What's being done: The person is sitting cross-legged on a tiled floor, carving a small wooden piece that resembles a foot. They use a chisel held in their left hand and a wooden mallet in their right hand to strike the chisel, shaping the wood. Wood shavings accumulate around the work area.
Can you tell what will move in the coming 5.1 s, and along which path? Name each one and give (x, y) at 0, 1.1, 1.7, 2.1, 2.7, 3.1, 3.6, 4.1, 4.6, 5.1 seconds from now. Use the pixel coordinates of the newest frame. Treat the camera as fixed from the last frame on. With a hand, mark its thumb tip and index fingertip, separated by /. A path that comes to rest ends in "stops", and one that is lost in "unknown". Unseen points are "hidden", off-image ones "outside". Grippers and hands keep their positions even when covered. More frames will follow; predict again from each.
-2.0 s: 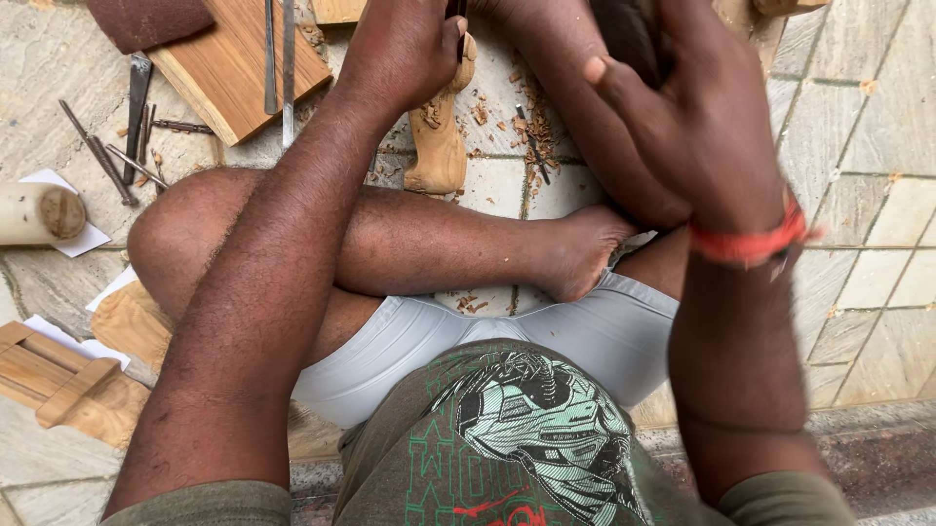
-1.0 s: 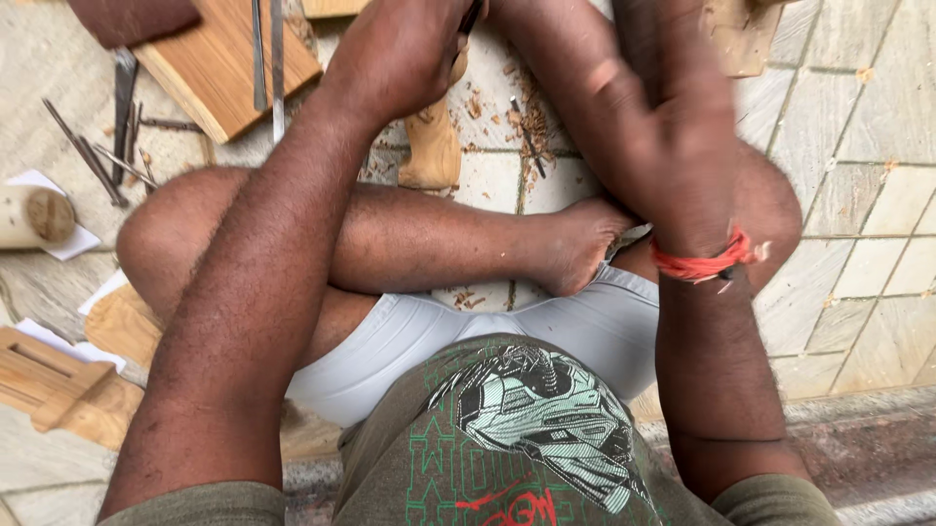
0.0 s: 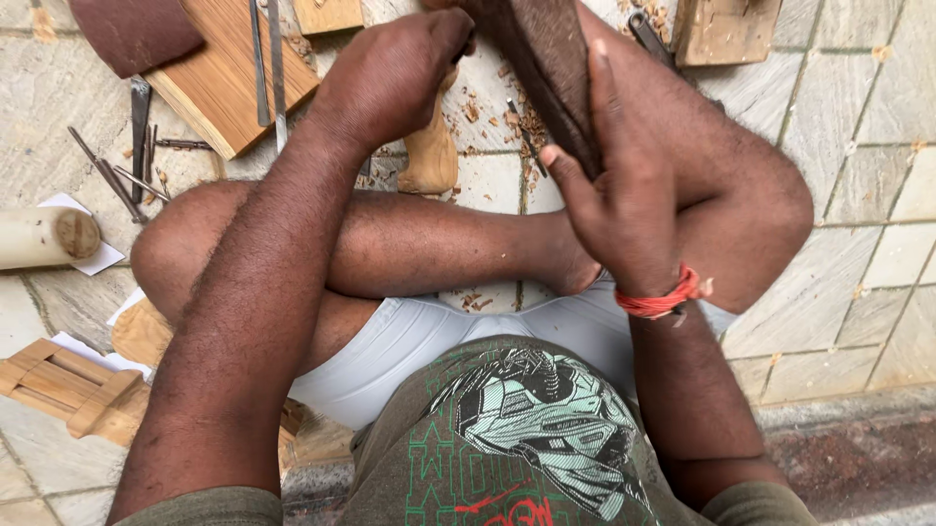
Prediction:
dark wooden mallet stick: (553, 66) (559, 68) (549, 64) (608, 83) (580, 75) (589, 74) (551, 65) (654, 72) (687, 51) (678, 49)
narrow dark chisel: (468, 41) (470, 31) (475, 41) (423, 12) (462, 26) (464, 28) (461, 27) (313, 2) (342, 27) (339, 54)
wide flat steel chisel: (364, 165) (364, 165) (364, 165) (364, 165) (364, 165) (364, 165) (364, 165) (364, 165) (364, 165) (368, 189)
left hand: (447, 58)/(453, 31) (437, 58)/(453, 22) (432, 65)/(442, 45) (421, 29)/(421, 2) (439, 46)/(445, 14) (428, 52)/(445, 19) (424, 62)/(436, 33) (323, 47)/(307, 22) (340, 82)/(324, 66) (380, 121)/(356, 112)
right hand: (548, 144)/(618, 30) (548, 129)/(636, 11) (537, 159)/(606, 58) (561, 157)/(654, 75) (540, 140)/(635, 30) (552, 125)/(644, 20) (536, 157)/(610, 51) (633, 146)/(686, 55) (668, 113)/(676, 61) (660, 108)/(668, 58)

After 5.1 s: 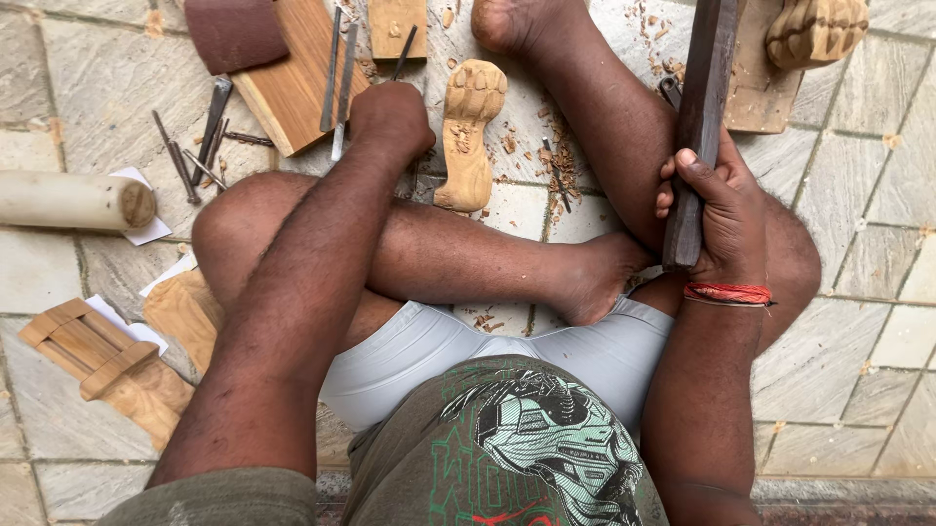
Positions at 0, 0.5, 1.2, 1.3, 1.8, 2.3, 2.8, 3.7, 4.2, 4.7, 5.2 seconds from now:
dark wooden mallet stick: (703, 102) (697, 113) (692, 106) (690, 105) (689, 104) (685, 94) (670, 75) (603, 84) (551, 81) (661, 155) (613, 130)
wide flat steel chisel: (408, 181) (393, 70) (445, 37) (444, 37) (496, 21) (515, 66) (510, 62) (510, 42) (465, 72) (389, 121) (405, 135)
left hand: (418, 133)/(397, 122) (402, 84)/(399, 78) (450, 19)/(459, 40) (451, 13)/(463, 31) (496, 26)/(515, 11) (587, 47)/(584, 51) (587, 43)/(580, 60) (549, 20)/(555, 52) (488, 43)/(515, 35) (403, 74)/(400, 65) (445, 96)/(440, 86)
right hand: (682, 152)/(693, 110) (676, 152)/(691, 108) (669, 148)/(695, 99) (667, 147)/(695, 98) (666, 149)/(695, 96) (656, 148)/(697, 94) (613, 156)/(684, 102) (572, 194)/(652, 112) (551, 211)/(618, 122) (621, 227)/(678, 171) (570, 227)/(645, 143)

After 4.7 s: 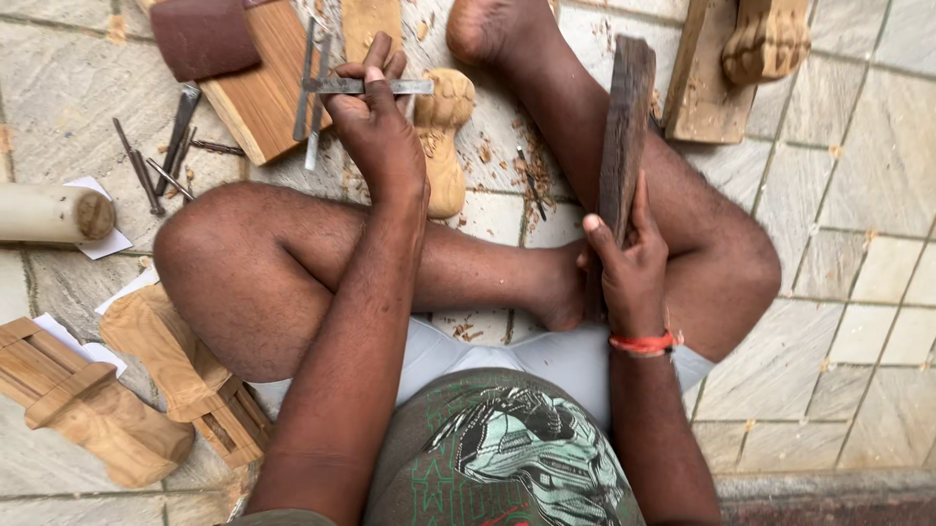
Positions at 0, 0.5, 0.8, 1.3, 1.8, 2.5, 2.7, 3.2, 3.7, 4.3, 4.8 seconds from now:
dark wooden mallet stick: (623, 153) (578, 127) (565, 90) (430, 91) (439, 86) (452, 79) (483, 89) (468, 82) (548, 72) (633, 116) (602, 82)
wide flat steel chisel: (367, 86) (390, 102) (396, 110) (409, 103) (421, 97) (449, 102) (442, 98) (425, 88) (407, 78) (460, 54) (487, 55)
left hand: (374, 73)/(371, 64) (416, 96)/(411, 87) (421, 98)/(413, 96) (419, 101)/(412, 103) (429, 97)/(427, 109) (432, 96)/(426, 104) (435, 95)/(429, 107) (453, 104)/(451, 112) (446, 82)/(440, 79) (464, 62)/(453, 40) (474, 64)/(475, 54)
right hand: (588, 222)/(638, 170) (541, 220)/(608, 140) (525, 175)/(584, 60) (457, 89)/(407, 48) unknown

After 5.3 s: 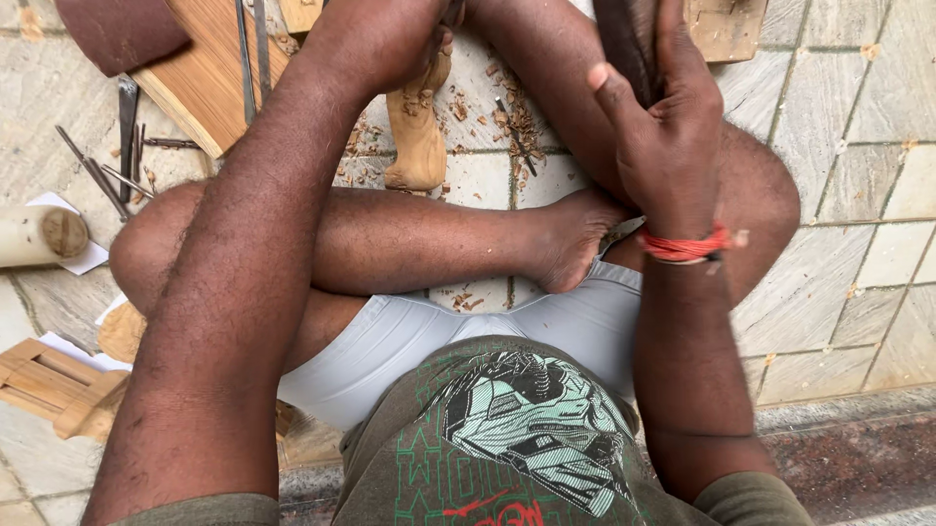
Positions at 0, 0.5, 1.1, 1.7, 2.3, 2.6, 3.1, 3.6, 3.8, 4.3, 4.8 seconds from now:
dark wooden mallet stick: (629, 37) (583, 37) (568, 47) (560, 48) (555, 55) (551, 48) (578, 54) (660, 81) (680, 79) (676, 43) (671, 47)
wide flat steel chisel: (450, 15) (460, 4) (479, 9) (489, 19) (505, 26) (515, 30) (521, 12) (394, 38) (351, 58) (376, 129) (376, 129)
left hand: (434, 22)/(443, 14) (428, 28)/outside (418, 39)/outside (424, 41)/(435, 16) (422, 38)/(431, 27) (420, 34)/(431, 32) (421, 50)/(423, 40) (363, 80)/(350, 62) (342, 117)/(338, 89) (236, 64)/(203, 42) (336, 62)/(315, 64)
right hand: (585, 76)/(638, 6) (574, 101)/(643, 2) (564, 116)/(639, 22) (560, 130)/(632, 42) (555, 134)/(618, 46) (556, 132)/(632, 43) (560, 127)/(629, 36) (639, 127)/(667, 68) (658, 107)/(661, 90) (651, 109)/(651, 86) (646, 113)/(648, 93)

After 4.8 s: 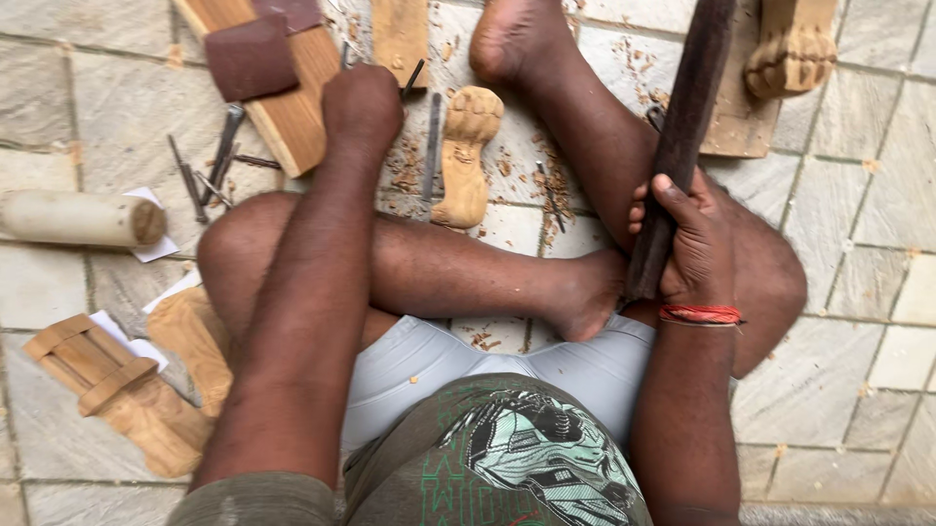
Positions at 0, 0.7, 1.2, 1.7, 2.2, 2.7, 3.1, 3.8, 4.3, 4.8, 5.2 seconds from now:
dark wooden mallet stick: (684, 129) (666, 125) (655, 100) (649, 78) (642, 95) (603, 96) (591, 103) (626, 110) (573, 102) (578, 104) (598, 108)
narrow dark chisel: (411, 79) (488, 64) (494, 71) (510, 62) (522, 69) (528, 67) (525, 73) (528, 73) (513, 97) (514, 92) (506, 77)
left hand: (400, 110)/(383, 109) (499, 77)/(485, 42) (502, 75)/(491, 65) (511, 84)/(509, 65) (514, 89)/(519, 64) (507, 97)/(519, 66) (503, 96)/(518, 68) (499, 104)/(503, 94) (491, 109)/(504, 92) (493, 112)/(499, 100) (493, 109)/(493, 90)
right hand: (660, 180)/(663, 164) (637, 174)/(655, 139) (625, 144)/(685, 79) (613, 113)/(648, 47) (618, 136)/(677, 58) (611, 153)/(659, 81) (590, 164)/(653, 92) (593, 168)/(671, 100) (576, 179)/(638, 115) (581, 180)/(640, 120) (580, 182)/(636, 106)

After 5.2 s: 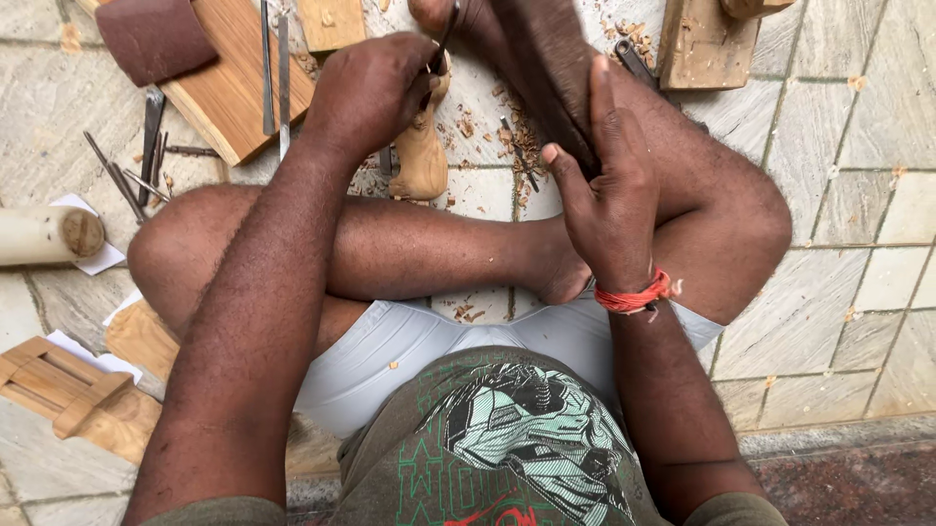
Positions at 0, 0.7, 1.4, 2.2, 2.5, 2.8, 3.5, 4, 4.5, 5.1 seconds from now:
dark wooden mallet stick: (550, 70) (568, 73) (523, 55) (525, 37) (503, 38) (505, 53) (687, 30) (669, 38) (668, 40) (643, 60)
narrow dark chisel: (443, 41) (365, 37) (383, 32) (400, 34) (411, 31) (403, 39) (328, 43) hidden hidden (323, 154)
wide flat steel chisel: (386, 161) (386, 161) (386, 161) (386, 161) (386, 161) (386, 161) (386, 161) (386, 161) (370, 122) (350, 74)
left hand: (436, 77)/(434, 54) (388, 73)/(380, 63) (407, 42)/(395, 19) (406, 53)/(401, 22) (402, 64)/(405, 41) (410, 78)/(398, 53) (335, 105)/(316, 97) (381, 119)/(371, 112) (372, 91)/(350, 83) (388, 56)/(380, 51)
right hand: (539, 155)/(592, 66) (569, 175)/(613, 90) (524, 146)/(569, 50) (495, 86)/outside (500, 106)/(538, 1) (504, 141)/(541, 40) (661, 88)/(668, 80) (642, 86)/(649, 67) (641, 82)/(647, 58) (614, 87)/(644, 37)

